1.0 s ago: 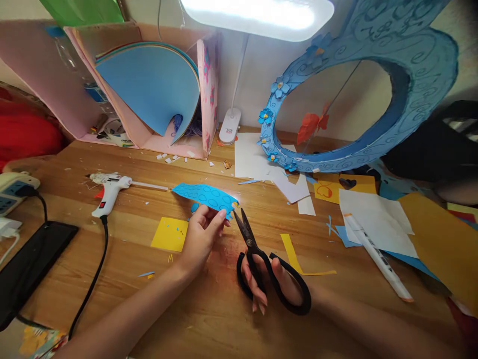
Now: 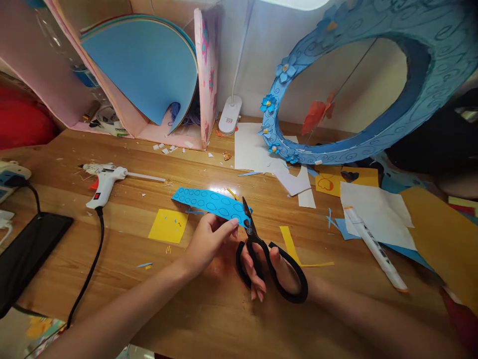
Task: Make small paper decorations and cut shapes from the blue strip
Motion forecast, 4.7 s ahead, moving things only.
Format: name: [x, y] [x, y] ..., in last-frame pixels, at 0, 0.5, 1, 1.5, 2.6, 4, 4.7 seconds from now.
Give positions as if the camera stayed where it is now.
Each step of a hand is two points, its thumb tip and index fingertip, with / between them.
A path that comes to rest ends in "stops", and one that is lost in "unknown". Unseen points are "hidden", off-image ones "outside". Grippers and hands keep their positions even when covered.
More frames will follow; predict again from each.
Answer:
blue patterned paper strip: [212, 202] [211, 206] [212, 205] [217, 199] [224, 193] [233, 195] [243, 199]
left hand: [240, 216]/[233, 233] [242, 220]/[234, 236] [241, 220]/[233, 234] [230, 218]/[229, 228] [228, 209]/[219, 226] [228, 205]/[222, 223] [234, 211]/[227, 221]
right hand: [273, 246]/[248, 268] [282, 246]/[251, 268] [276, 253]/[252, 267] [280, 253]/[250, 272] [281, 249]/[247, 270] [270, 257]/[254, 271] [276, 257]/[251, 274]

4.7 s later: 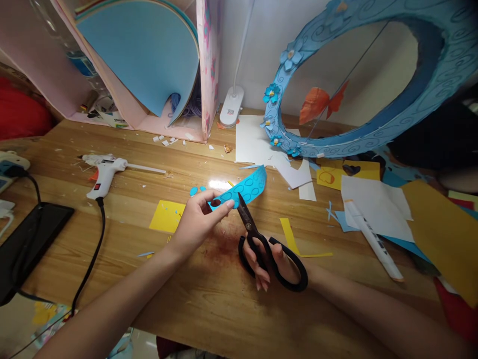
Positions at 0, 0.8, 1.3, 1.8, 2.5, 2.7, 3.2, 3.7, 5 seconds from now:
blue patterned paper strip: [243, 189] [251, 196] [257, 204] [262, 213] [264, 222] [262, 222] [258, 226] [260, 225] [234, 201]
small blue paper petal: hidden hidden hidden hidden hidden hidden hidden [235, 209] [215, 207]
right hand: [276, 246]/[251, 263] [271, 248]/[253, 263] [273, 247]/[253, 263] [272, 249]/[252, 263] [276, 250]/[253, 261] [276, 247]/[252, 261] [271, 253]/[254, 263] [276, 249]/[253, 264] [276, 231]/[257, 253]

